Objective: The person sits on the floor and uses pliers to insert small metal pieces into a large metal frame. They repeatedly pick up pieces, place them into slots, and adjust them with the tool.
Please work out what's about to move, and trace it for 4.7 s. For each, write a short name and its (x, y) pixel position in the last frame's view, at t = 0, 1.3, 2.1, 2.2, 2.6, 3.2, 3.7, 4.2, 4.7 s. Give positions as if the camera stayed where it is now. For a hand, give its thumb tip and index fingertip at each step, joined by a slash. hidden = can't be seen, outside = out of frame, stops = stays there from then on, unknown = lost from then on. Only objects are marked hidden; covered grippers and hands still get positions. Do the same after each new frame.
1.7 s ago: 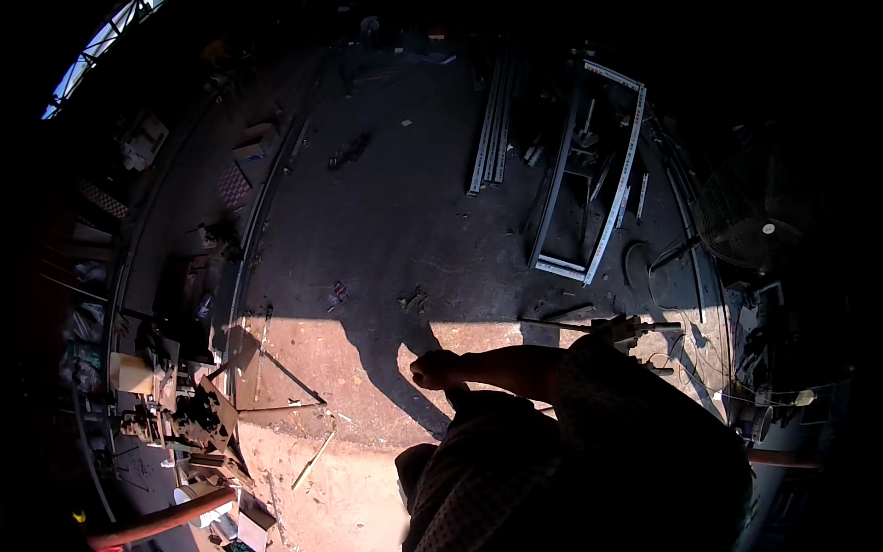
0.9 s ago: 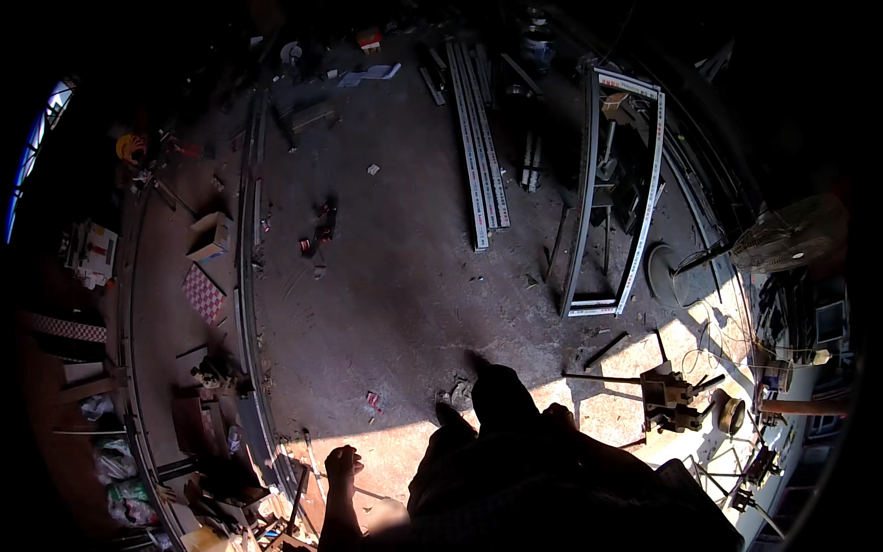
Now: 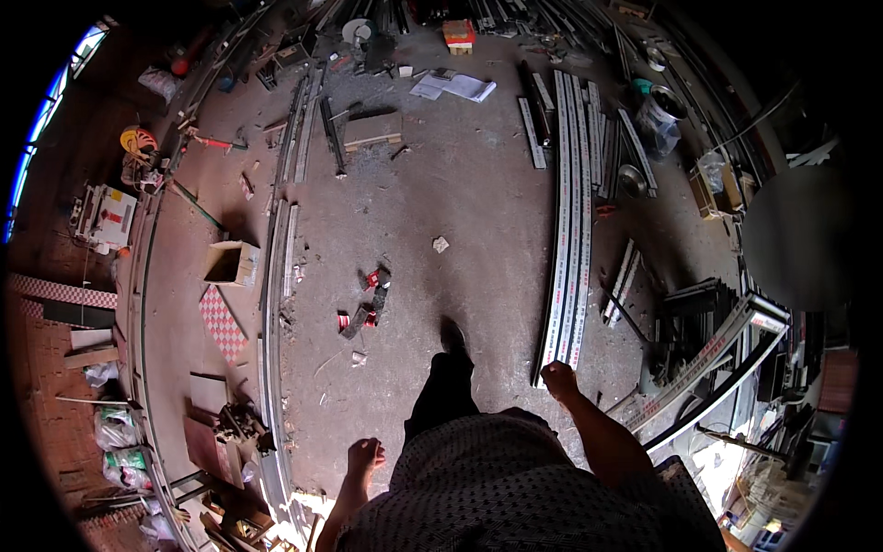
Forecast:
screwdriver with dark green handle: (346, 109) (346, 109) (346, 109) (344, 115) (349, 110) (354, 110) (316, 149) (314, 220) (332, 393)
left hand: (377, 438)/(381, 445) (344, 134)/(351, 140) (412, 102)/(417, 102) (413, 99)/(419, 103) (412, 96)/(416, 95) (413, 92)/(421, 101) (441, 128)/(452, 133) (460, 203)/(462, 198) (492, 259)/(489, 254)
right hand: (544, 368)/(546, 375) (432, 91)/(438, 94) (366, 108)/(366, 106) (362, 111)/(361, 108) (369, 110)/(369, 107) (376, 97)/(375, 97) (335, 138)/(335, 137) (326, 209)/(324, 213) (337, 366)/(335, 368)

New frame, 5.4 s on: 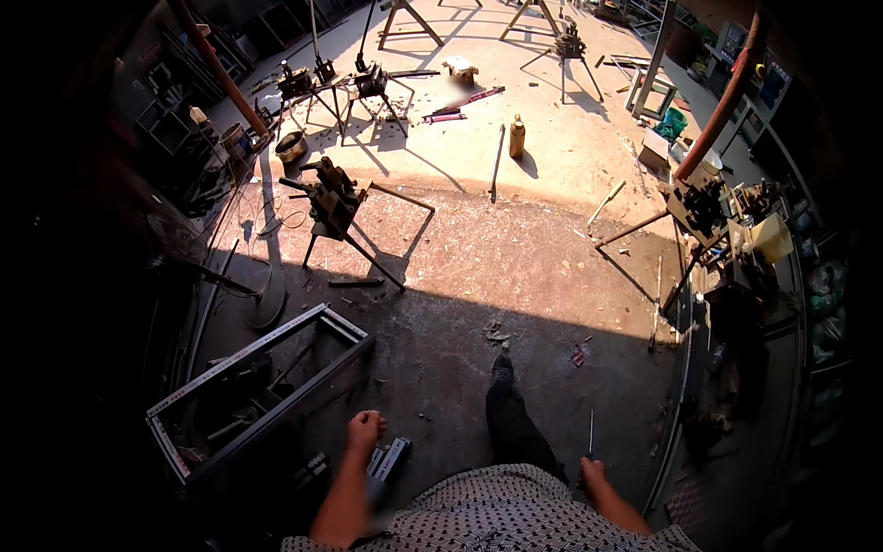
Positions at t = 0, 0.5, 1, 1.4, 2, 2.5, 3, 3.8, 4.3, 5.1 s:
screwdriver with dark green handle: (590, 440) (573, 207) (559, 212) (515, 141) (442, 77) (433, 75) (418, 77) (401, 116) (395, 118) (390, 116)
left hand: (379, 415)/(382, 418) (408, 347)/(410, 352) (377, 201)/(379, 208) (389, 161)/(390, 167) (403, 103)/(396, 110) (376, 93)/(375, 98) (393, 83)/(389, 89) (394, 114)/(391, 119) stops
right hand: (583, 459)/(585, 464) (569, 223)/(574, 236) (551, 216)/(552, 222) (514, 141)/(518, 142) (445, 75)/(451, 78) (431, 73)/(436, 74) (417, 75)/(422, 78) (406, 117)/(410, 121) (399, 119)/(402, 122) (394, 115)/(399, 118)

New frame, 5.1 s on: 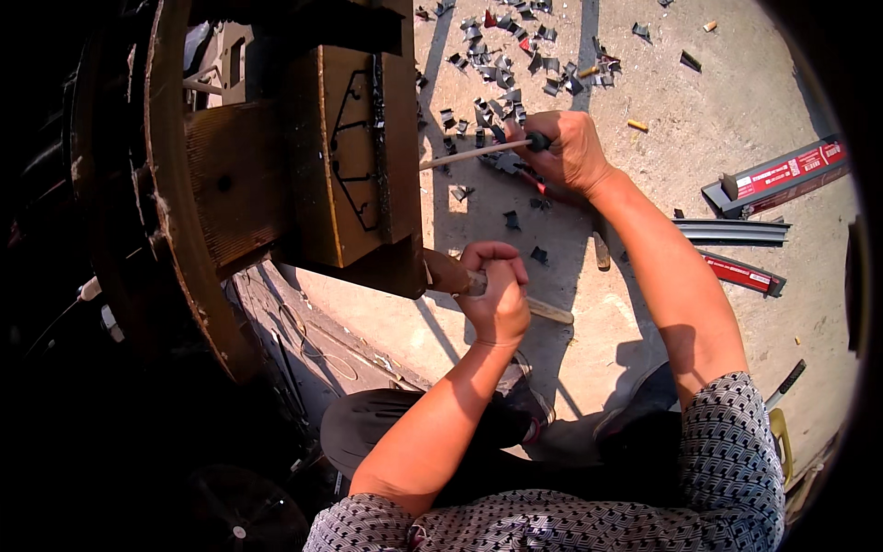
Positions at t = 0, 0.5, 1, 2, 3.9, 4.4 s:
screwdriver with dark green handle: (486, 150) (457, 141) (460, 165) (472, 144) (443, 160) (469, 133)
right hand: (508, 131)/(539, 143) (472, 116)/(496, 117) (457, 161)/(479, 165) (459, 149)/(478, 166) (428, 160)/(446, 179) (438, 129)/(460, 134)

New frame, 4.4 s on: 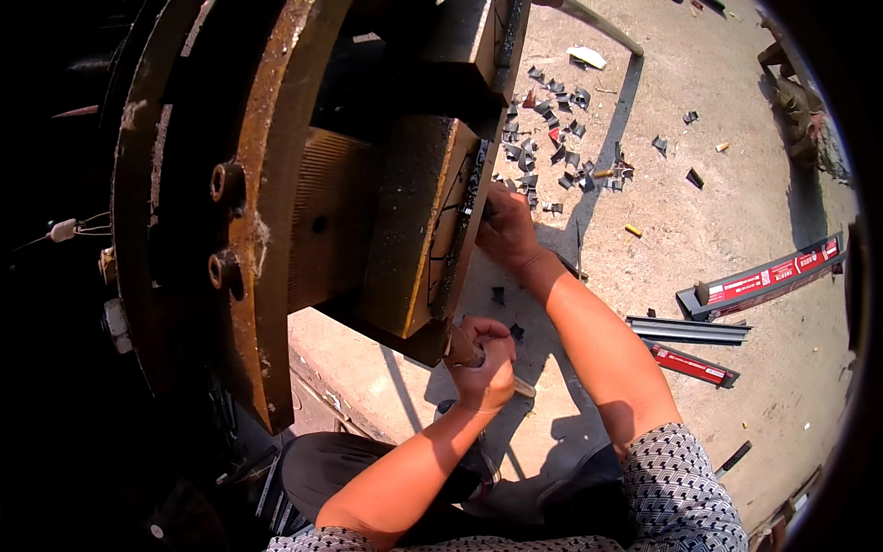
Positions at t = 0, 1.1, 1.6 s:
screwdriver with dark green handle: (488, 208) (465, 234) hidden
right hand: (460, 197)/(479, 207) (437, 224)/(446, 242) (488, 180)/(495, 178)

